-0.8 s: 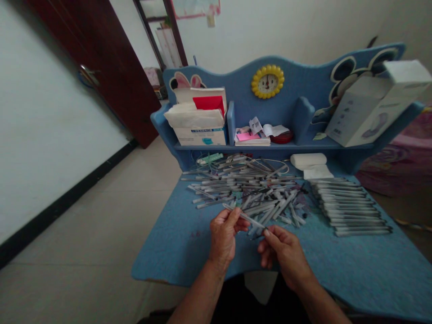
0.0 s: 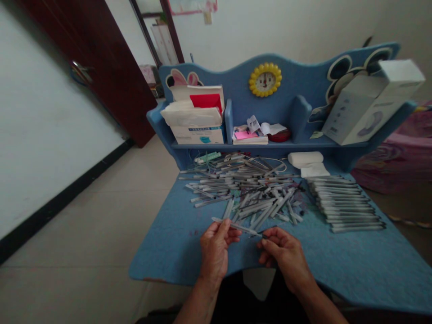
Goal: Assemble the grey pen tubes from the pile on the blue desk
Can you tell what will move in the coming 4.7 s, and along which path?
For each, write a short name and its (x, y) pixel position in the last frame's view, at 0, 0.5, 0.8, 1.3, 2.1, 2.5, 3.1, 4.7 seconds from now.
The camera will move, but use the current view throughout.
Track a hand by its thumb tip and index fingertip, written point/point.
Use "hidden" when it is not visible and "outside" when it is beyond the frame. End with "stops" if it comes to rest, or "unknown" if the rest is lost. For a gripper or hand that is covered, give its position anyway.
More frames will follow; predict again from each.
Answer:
translucent grey pen tube: (236, 226) (230, 225) (223, 221) (208, 218) (228, 233) (217, 228) (217, 228) (221, 217)
thin pen refill: hidden (259, 229) (260, 225) (259, 222) (246, 225) (235, 223) (227, 232) (225, 232)
left hand: (232, 221)/(231, 225) (227, 222)/(226, 224) (220, 219)/(219, 220) (206, 218)/(205, 217) (231, 221)/(227, 222) (219, 215)/(215, 221) (226, 212)/(224, 215) (207, 208)/(207, 211)
right hand: (261, 238)/(265, 238) (269, 232)/(273, 232) (278, 229)/(280, 229) (279, 227)/(282, 226) (262, 235)/(265, 233) (248, 234)/(251, 232) (274, 223)/(276, 223) (305, 213)/(308, 215)

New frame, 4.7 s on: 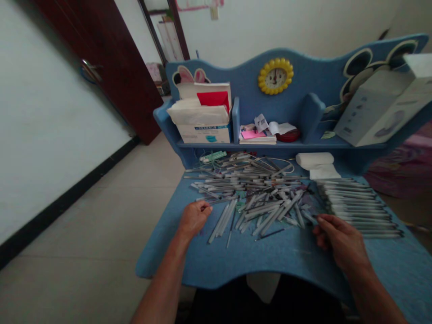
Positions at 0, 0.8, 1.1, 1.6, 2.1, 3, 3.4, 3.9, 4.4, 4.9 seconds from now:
grey pen with dark refill: hidden hidden hidden (230, 254) (243, 263) (249, 257) stops
left hand: (212, 208)/(212, 211) (210, 200)/(213, 199) (212, 196)/(215, 196) (256, 246)/(254, 243) (265, 256)/(262, 257) (268, 245)/(266, 252) (270, 245)/(268, 253) (271, 246)/(269, 253) (268, 245)/(268, 255) (266, 235)/(263, 242)
right hand: (315, 217)/(317, 219) (314, 222)/(314, 224) (314, 223)/(314, 225) (271, 225)/(275, 245) (270, 235)/(279, 255) (276, 231)/(280, 246) (277, 232)/(277, 242) (279, 233)/(278, 241) (288, 238)/(287, 235) (308, 214)/(305, 214)

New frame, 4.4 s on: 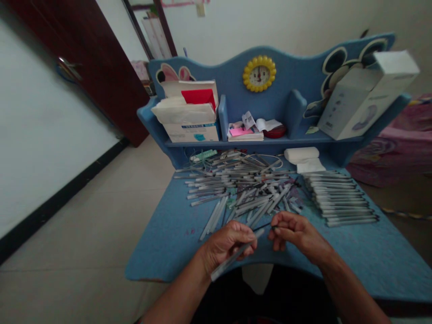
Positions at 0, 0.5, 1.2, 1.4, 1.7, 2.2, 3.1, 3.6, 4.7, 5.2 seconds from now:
grey pen with dark refill: (238, 255) (236, 253) (252, 236) (252, 222) (245, 216) (252, 221) (243, 251) (194, 253) (219, 214) (196, 192)
left hand: (255, 239)/(255, 248) (254, 230)/(252, 237) (254, 217)/(252, 223) (250, 207)/(251, 213) (243, 201)/(244, 209) unknown
right hand: (274, 230)/(273, 228) (295, 207)/(292, 207) (273, 224)/(274, 239) (254, 242)/(256, 256) (249, 234)/(250, 248) (256, 234)/(251, 255) (264, 212)/(268, 223) (279, 196)/(279, 201) (223, 226)/(221, 244) (236, 245)/(241, 261)

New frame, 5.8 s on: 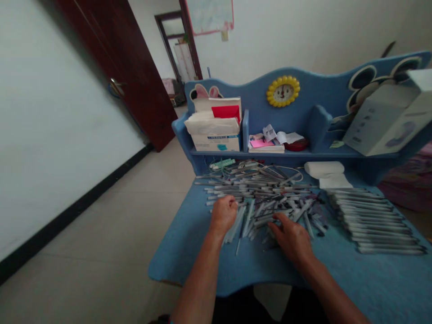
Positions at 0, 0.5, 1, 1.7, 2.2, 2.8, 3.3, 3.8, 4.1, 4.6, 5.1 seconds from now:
translucent grey pen tube: hidden hidden (232, 213) (254, 221) (233, 205) (245, 214) (261, 234) (278, 258) (276, 261) (276, 263) (272, 263)
left hand: (236, 204)/(239, 204) (226, 212)/(229, 213) (234, 217)/(232, 216) (256, 210)/(258, 214) (233, 189)/(235, 198) (247, 200)/(249, 202) (271, 227)/(270, 225) (291, 259)/(292, 254) (289, 258)/(292, 260) (288, 261)/(293, 263) (285, 261)/(291, 264)
right hand: (272, 223)/(272, 218) (277, 230)/(275, 229) (272, 242)/(269, 242) (257, 240)/(258, 260) (253, 266)/(257, 295) (306, 235)/(309, 232) (309, 235)/(312, 229) (290, 224)/(299, 245) (295, 235)/(299, 249) (294, 234)/(295, 243) (292, 236)/(297, 249)

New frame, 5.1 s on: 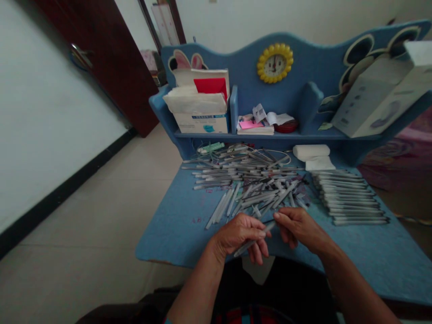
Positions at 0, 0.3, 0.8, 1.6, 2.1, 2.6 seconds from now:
translucent grey pen tube: (254, 239) (254, 239) (250, 238) (233, 241) (224, 229) hidden
thin pen refill: hidden hidden hidden (279, 215) (292, 202) (312, 210)
left hand: (266, 237)/(272, 239) (265, 236)/(270, 238) (261, 236)/(267, 238) (245, 240)/(249, 241) (237, 220)/(238, 221) (265, 219)/(265, 224)
right hand: (274, 215)/(278, 226) (274, 213)/(277, 225) (277, 217)/(276, 216) (299, 208)/(301, 213) (310, 201)/(312, 205) (334, 215)/(334, 219)

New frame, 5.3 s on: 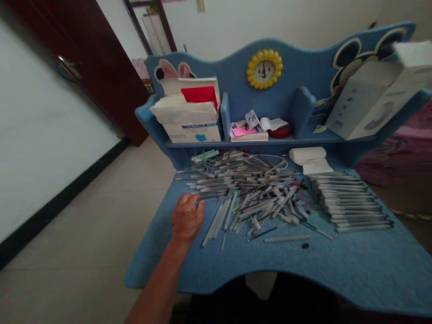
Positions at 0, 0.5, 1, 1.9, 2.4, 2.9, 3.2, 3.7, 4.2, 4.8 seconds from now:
grey pen barrel: hidden hidden (201, 225) (252, 265) (258, 262) (255, 265) (255, 267) (257, 270) (258, 270) (224, 259)
left hand: (202, 201)/(203, 199) (204, 201)/(207, 199) (210, 221)/(210, 221) (267, 258)/(268, 262) (271, 257)/(273, 261) (271, 257)/(271, 262) (271, 257)/(271, 263) (273, 261)/(274, 268) (273, 263)/(276, 270) (241, 250)/(240, 254)

